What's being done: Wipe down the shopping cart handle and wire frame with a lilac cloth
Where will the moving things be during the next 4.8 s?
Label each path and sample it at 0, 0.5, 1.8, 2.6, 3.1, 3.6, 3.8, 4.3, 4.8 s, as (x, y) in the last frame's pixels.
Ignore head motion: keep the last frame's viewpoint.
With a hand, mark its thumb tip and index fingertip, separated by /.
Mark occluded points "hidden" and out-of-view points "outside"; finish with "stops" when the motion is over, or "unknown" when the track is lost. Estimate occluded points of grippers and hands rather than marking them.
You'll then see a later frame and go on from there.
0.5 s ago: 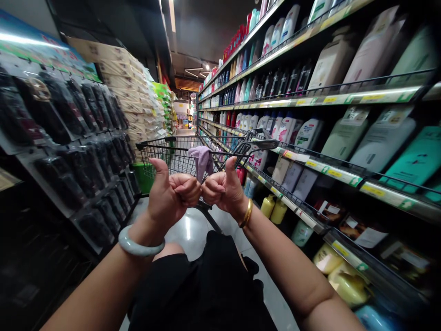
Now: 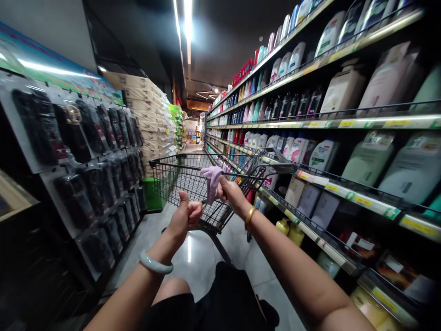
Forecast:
black wire shopping cart: (201, 191) (201, 191) (206, 187) (200, 187) (204, 198) (208, 196) (206, 196) (212, 204) (207, 197)
lilac cloth: (212, 180) (209, 174) hidden (268, 171) (269, 182) (234, 185) (228, 185) (197, 181) (196, 162)
left hand: (181, 188)/(192, 217) (183, 183)/(198, 209) (241, 163)/(247, 177) (233, 166)/(237, 180) (214, 172)/(220, 186) (186, 159)/(205, 165) (216, 157)/(216, 173) (202, 159)/(190, 176) (189, 159)/(186, 168)
right hand: (220, 174)/(221, 194) (212, 168)/(210, 166) unknown

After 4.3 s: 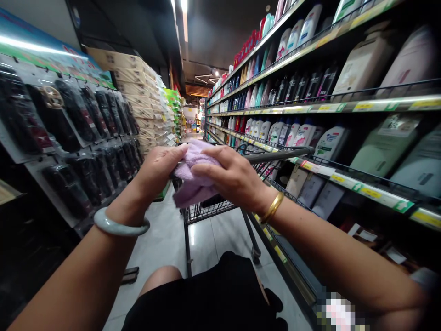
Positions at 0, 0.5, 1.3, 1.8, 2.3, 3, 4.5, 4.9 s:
black wire shopping cart: (210, 195) (201, 191) (201, 195) (200, 191) (197, 189) (194, 185) (189, 189) (184, 195)
lilac cloth: (194, 172) (187, 154) (191, 162) (221, 158) (222, 154) (235, 151) (216, 158) (193, 159)
left hand: (193, 148)/(181, 167) (179, 147)/(177, 158) (164, 145)/(161, 161) (204, 149)/(186, 154) (180, 141)/(163, 156) (169, 141)/(155, 157) (182, 146)/(174, 160) (182, 148)/(174, 160)
right hand: (211, 170)/(192, 166) (197, 162)/(183, 153) (197, 166)/(190, 150) (214, 161)/(208, 149) (226, 158)/(215, 146) (227, 157)/(223, 146) (210, 162)/(205, 152) (195, 175)/(189, 166)

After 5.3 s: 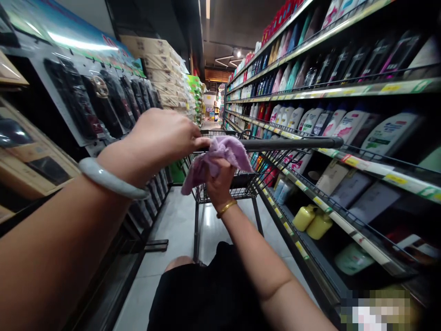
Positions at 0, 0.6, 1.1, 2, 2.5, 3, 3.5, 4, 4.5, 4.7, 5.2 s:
black wire shopping cart: (220, 179) (215, 173) (217, 177) (226, 173) (228, 177) (229, 179) (231, 175) (227, 178) (228, 177) (229, 178) (231, 176)
lilac cloth: (217, 160) (202, 173) (220, 173) (235, 160) (234, 170) (243, 170) (254, 163) (262, 176) (274, 163) (274, 176) (301, 159)
left hand: (214, 142)/(197, 147) (197, 133)/(179, 148) (202, 134)/(185, 148) (198, 135)/(175, 152) (182, 130)/(171, 137) (259, 133)/(236, 143) (253, 132)/(233, 143) (240, 132)/(221, 143) (240, 133)/(224, 143) (243, 133)/(224, 143) (246, 132)/(222, 143)
right hand: (209, 166)/(207, 160) (206, 163)/(202, 158) (221, 166)/(215, 165) (239, 155)/(233, 151) (239, 163)/(230, 163) (247, 168)/(240, 168) (259, 162)/(253, 161) (265, 169)/(260, 169) (281, 170)/(275, 169) (283, 172)/(277, 172) (306, 146)/(300, 136)

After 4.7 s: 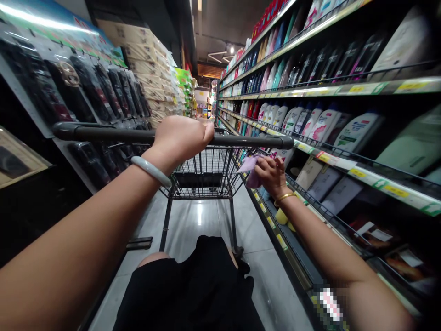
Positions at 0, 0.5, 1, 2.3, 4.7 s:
black wire shopping cart: (201, 171) (203, 169) (201, 169) (200, 171) (215, 168)
lilac cloth: (251, 170) (267, 152) (266, 145) (264, 137) (242, 146)
left hand: (212, 126)/(198, 137) (214, 125)/(195, 136) (212, 126)/(196, 138) (210, 124)/(197, 135) (221, 127)/(208, 148)
right hand: (258, 166)/(254, 167) (270, 140)/(266, 130) (267, 122)/(262, 121) (263, 136)/(265, 132) (235, 150)/(239, 144)

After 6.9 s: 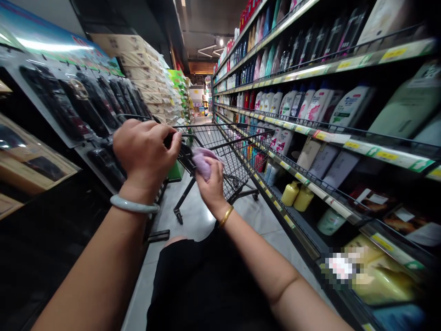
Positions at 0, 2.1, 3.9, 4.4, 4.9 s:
black wire shopping cart: (203, 161) (218, 156) (215, 154) stops
lilac cloth: (203, 162) (216, 191) (218, 148) (226, 148) (216, 153)
left hand: (181, 132)/(176, 135) (209, 143)/(200, 153) (199, 149)/(193, 155) (189, 145)/(184, 153) (182, 145)/(176, 154)
right hand: (202, 171)/(206, 160) (215, 187)/(218, 184) (220, 151)/(215, 141) (223, 159)/(221, 147) (217, 162)/(219, 148)

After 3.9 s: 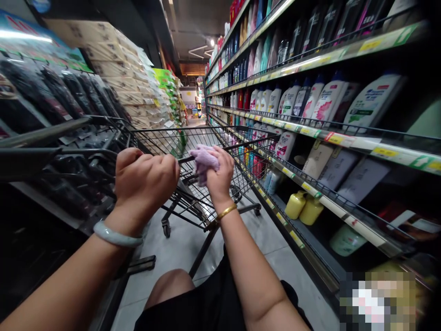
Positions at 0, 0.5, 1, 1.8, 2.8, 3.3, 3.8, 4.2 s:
black wire shopping cart: (200, 173) (198, 170) (197, 172) (199, 171) (190, 175) stops
lilac cloth: (204, 162) (217, 160) (203, 167) (217, 168) (181, 181) (183, 187) (188, 190) (203, 182)
left hand: (174, 167)/(164, 177) (159, 161)/(151, 174) (147, 162)/(140, 174) (170, 163)/(157, 168) (166, 165)/(157, 174) (167, 163)/(158, 172) (165, 162)/(156, 170) (165, 161)/(156, 169)
right hand: (208, 166)/(199, 152) (214, 175)/(210, 159) (205, 180)/(207, 161) (218, 176)/(220, 161) (187, 195)/(180, 181) (195, 194)/(184, 186) (198, 197)/(187, 191) (211, 189)/(204, 183)

